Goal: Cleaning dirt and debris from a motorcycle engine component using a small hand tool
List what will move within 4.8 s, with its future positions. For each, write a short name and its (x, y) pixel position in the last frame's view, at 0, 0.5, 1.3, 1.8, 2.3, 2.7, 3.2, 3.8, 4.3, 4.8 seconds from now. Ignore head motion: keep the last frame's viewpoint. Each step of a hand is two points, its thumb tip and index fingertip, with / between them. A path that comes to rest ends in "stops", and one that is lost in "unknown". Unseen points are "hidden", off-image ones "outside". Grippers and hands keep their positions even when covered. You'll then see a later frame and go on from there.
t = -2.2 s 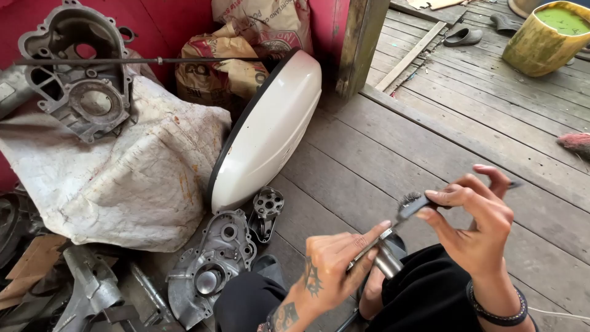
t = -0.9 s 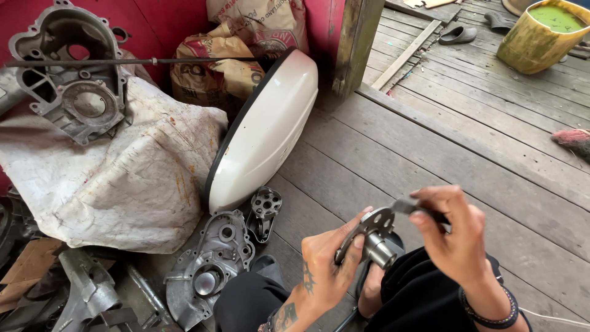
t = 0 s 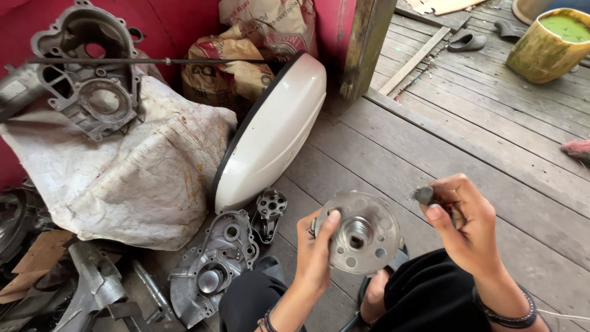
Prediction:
perforated metal disc with hub: (357, 232) (356, 228) (349, 225) (348, 227) (351, 228) (353, 232) (349, 233) (351, 232) (345, 234) (344, 237)
small black wire brush: (439, 199) (398, 186) (395, 213) (407, 206) (416, 204) (405, 217) (404, 220) (406, 221) (401, 224) (401, 226)
left hand: (337, 216)/(352, 214) (322, 218)/(329, 211) (324, 202)/(356, 186) (316, 198)/(361, 184) (335, 209)/(371, 186) (344, 218)/(379, 193) (341, 220)/(372, 195) (340, 221)/(373, 202) (329, 216)/(364, 195) (326, 217)/(364, 201)
right hand: (425, 208)/(428, 196) (373, 208)/(372, 191) (370, 214)/(364, 200) (374, 212)/(372, 201) (388, 209)/(389, 198) (381, 232)/(381, 223) (375, 232)/(373, 217) (377, 232)/(374, 218) (369, 233)/(371, 225) (363, 236)/(365, 229)

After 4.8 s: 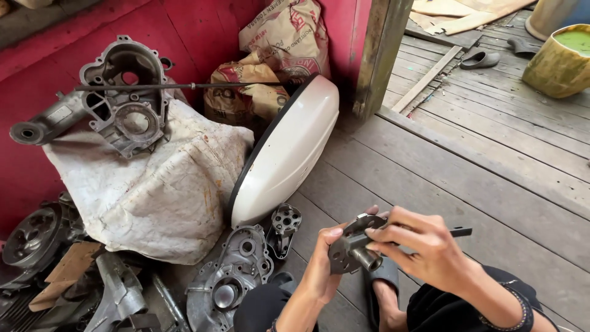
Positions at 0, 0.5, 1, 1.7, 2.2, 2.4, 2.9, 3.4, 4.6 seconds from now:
small black wire brush: (410, 237) (409, 212) (415, 200) (411, 200) (403, 205) (393, 213) (407, 198) (407, 208) (396, 229)
left hand: (338, 228)/(375, 213) (329, 220)/(366, 200) (330, 215)/(370, 196) (352, 233)/(378, 201) (346, 235)/(374, 202) (346, 237)/(371, 200) (348, 230)/(372, 196) (352, 221)/(377, 205) (361, 223)/(374, 207)
right hand: (374, 247)/(376, 239) (381, 222)/(388, 210) (390, 220)/(387, 208) (381, 226)/(387, 210) (373, 232)/(377, 214) (363, 251)/(368, 228) (376, 225)/(380, 211) (372, 245)/(375, 228) (358, 264)/(362, 255)

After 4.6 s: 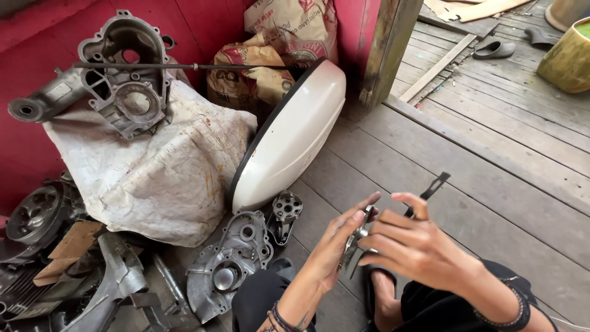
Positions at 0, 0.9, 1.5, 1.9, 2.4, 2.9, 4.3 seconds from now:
small black wire brush: (402, 221) (422, 209) (406, 223) (427, 206) (423, 208) (411, 215) (418, 207)
right hand: (361, 255)/(366, 247) (371, 234)/(378, 227) (358, 255)/(363, 249) (374, 228)/(382, 222) (375, 231)/(380, 226) (364, 248)/(372, 241) (370, 235)/(375, 229)

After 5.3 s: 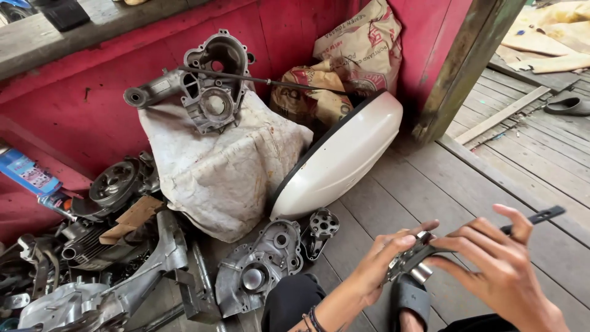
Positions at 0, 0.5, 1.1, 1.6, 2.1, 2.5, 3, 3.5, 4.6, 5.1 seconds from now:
small black wire brush: (484, 235) (471, 239) (471, 225) (457, 235) (450, 242) (459, 238) (474, 243) (475, 236) (460, 243) (490, 231)
left hand: (412, 240)/(436, 230) (411, 242)/(436, 230) (402, 236)/(426, 234) (409, 234)/(428, 246) (403, 245)/(432, 235) (404, 250)/(433, 230) (402, 258)/(434, 233) (401, 257)/(436, 232) (407, 244)/(435, 229) (400, 241)/(429, 228)
right hand: (432, 260)/(435, 246) (426, 266)/(430, 254) (432, 252)/(435, 241) (422, 262)/(419, 254) (410, 275)/(413, 264) (414, 269)/(420, 258) (422, 266)/(431, 252) (426, 255)/(438, 248) (408, 270)/(420, 259) (434, 246)/(447, 234)

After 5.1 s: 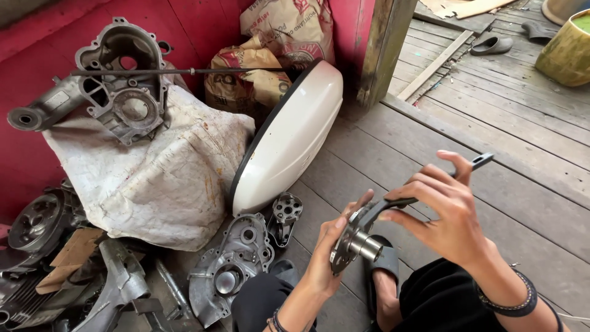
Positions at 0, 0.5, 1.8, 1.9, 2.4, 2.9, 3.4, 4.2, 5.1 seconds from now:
perforated metal disc with hub: (354, 240) (353, 240) (338, 232) (337, 233) (336, 235) (337, 233) (333, 226) (332, 217) (377, 208)
small black wire brush: (424, 190) (415, 193) (395, 206) (388, 218) (388, 217) (388, 217) (408, 207) (404, 209) (421, 216)
left hand: (345, 220)/(373, 198) (344, 235)/(373, 197) (318, 232)/(353, 191) (316, 231)/(350, 189) (313, 233)/(351, 191) (313, 226)/(352, 191) (299, 211)/(339, 181) (298, 210)/(331, 169) (374, 234)/(369, 200)
right hand: (379, 215)/(388, 202) (375, 219)/(382, 205) (368, 211)/(381, 210) (361, 223)/(374, 228) (361, 223)/(378, 226) (361, 222)/(377, 225) (371, 211)/(387, 209) (371, 246)/(386, 208) (383, 227)/(396, 204)

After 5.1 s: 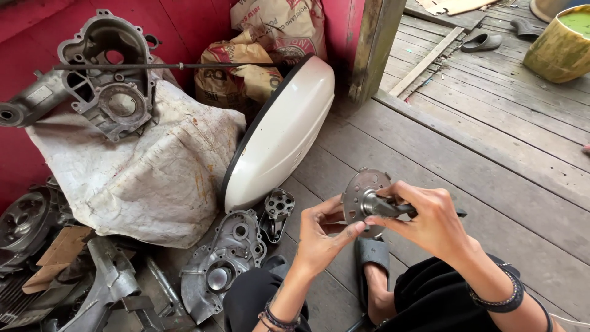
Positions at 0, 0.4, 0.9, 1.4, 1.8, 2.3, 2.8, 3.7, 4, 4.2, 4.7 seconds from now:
perforated metal disc with hub: (367, 203) (355, 217) (356, 238) (389, 209) (391, 207) (393, 205) (385, 206) (393, 217) (395, 224) (404, 226) (360, 230)
small black wire brush: (410, 210) (408, 230) (390, 220) (442, 191) (449, 190) (452, 186) (435, 182) (434, 232) (452, 237) (454, 250) (418, 257)
left hand: (363, 229)/(359, 195) (339, 205)/(342, 203) (352, 211)/(350, 223) (362, 219)/(357, 199) (363, 225)/(360, 205) (359, 223)/(361, 204) (353, 226)/(355, 201) (382, 244)/(370, 200) (379, 248)/(368, 207) (394, 256)/(381, 207) (314, 204)/(366, 184)
right hand: (372, 222)/(386, 199) (387, 242)/(361, 216) (358, 224)/(363, 212) (409, 180)/(406, 183) (413, 179)/(409, 180) (416, 175)/(411, 177) (403, 172)/(398, 177) (432, 196)/(414, 197) (437, 207)/(420, 198) (447, 214)/(427, 205) (404, 231)/(391, 216)

